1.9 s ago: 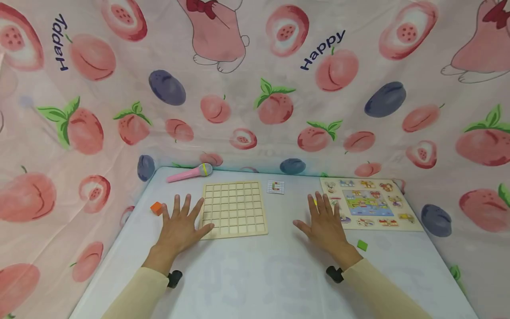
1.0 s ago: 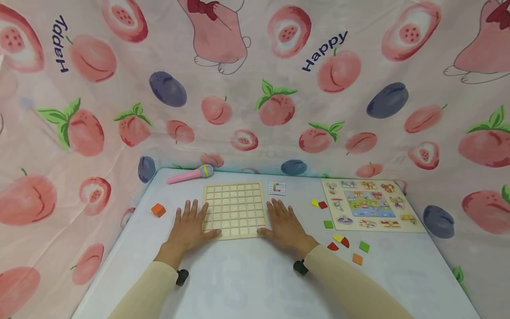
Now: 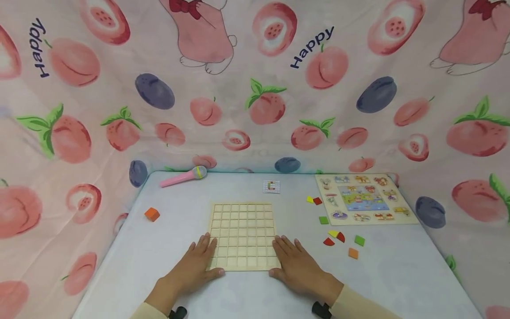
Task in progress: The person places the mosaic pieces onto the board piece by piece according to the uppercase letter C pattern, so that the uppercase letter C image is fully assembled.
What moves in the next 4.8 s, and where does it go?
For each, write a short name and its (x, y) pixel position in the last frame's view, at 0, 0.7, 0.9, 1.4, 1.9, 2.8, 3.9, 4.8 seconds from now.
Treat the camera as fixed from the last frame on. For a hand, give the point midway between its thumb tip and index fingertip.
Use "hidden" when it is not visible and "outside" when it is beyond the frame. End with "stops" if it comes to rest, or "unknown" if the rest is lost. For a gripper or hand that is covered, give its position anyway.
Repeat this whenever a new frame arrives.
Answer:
wooden grid board: (243, 235) (257, 235) stops
yellow mosaic piece: (333, 233) (333, 233) (333, 233) (333, 233) (333, 233) (333, 232) (311, 229) (310, 228)
left hand: (221, 254) (235, 251) (231, 241) unknown
right hand: (272, 256) (287, 254) (287, 253) (287, 254) (288, 255) (335, 228) (313, 227) (309, 228)

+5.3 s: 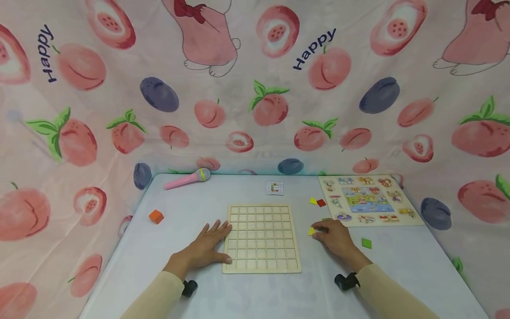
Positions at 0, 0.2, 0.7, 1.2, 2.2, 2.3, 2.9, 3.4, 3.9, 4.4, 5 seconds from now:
yellow mosaic piece: (312, 231) (311, 230) (302, 214) (278, 206) (254, 212) (252, 213) (252, 216) stops
right hand: (313, 231) (313, 230) (304, 213) (281, 205) (256, 212) (255, 213) (254, 217) (254, 217) (262, 208) (287, 199) (320, 204)

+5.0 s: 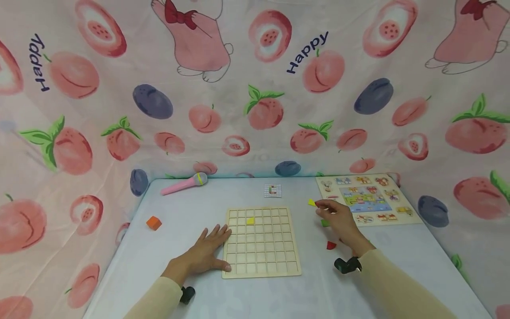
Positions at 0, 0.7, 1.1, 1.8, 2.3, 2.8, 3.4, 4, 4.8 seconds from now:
red square mosaic piece: (319, 203) (319, 203) (319, 203) (319, 203) (318, 204) (319, 197) (298, 200) (270, 209) (261, 217)
right hand: (318, 206) (330, 214) (329, 209) (321, 199) (318, 204) (320, 197) (301, 200) (272, 209) (263, 217)

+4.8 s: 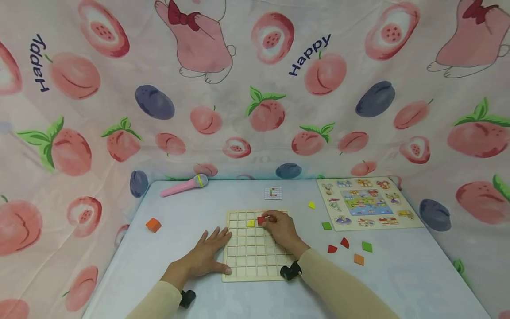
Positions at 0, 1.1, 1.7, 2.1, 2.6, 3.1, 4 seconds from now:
right hand: (264, 219) (262, 223) (262, 222) (262, 223) (261, 221) (265, 215) (285, 205)

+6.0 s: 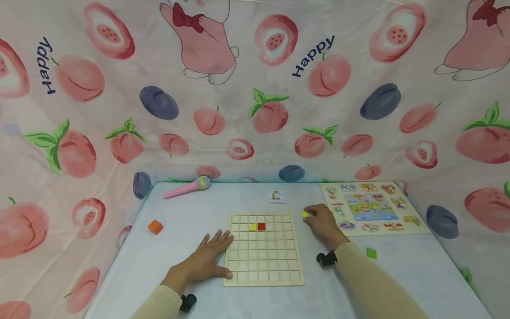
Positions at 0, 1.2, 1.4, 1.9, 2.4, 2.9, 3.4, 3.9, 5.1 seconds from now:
yellow triangle mosaic piece: (305, 214) (299, 217) (298, 214) (289, 215) (278, 218) (271, 225) stops
right hand: (305, 214) (300, 216) (298, 214) (290, 215) (279, 218) (272, 224) (272, 226) (272, 226) (322, 219)

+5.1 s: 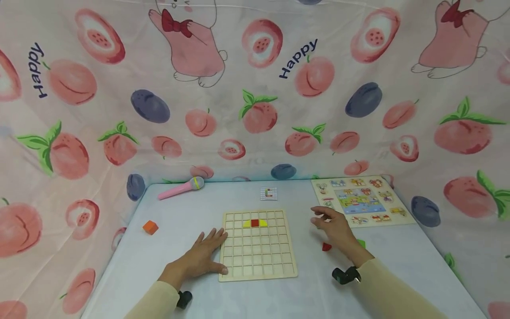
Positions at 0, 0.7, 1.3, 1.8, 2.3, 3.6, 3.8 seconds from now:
green square mosaic piece: (362, 244) (362, 244) (362, 244) (361, 241) (361, 239) (350, 227) (343, 221)
right hand: (312, 214) (347, 243) (349, 253) (350, 250) (356, 240) (353, 227) (345, 222)

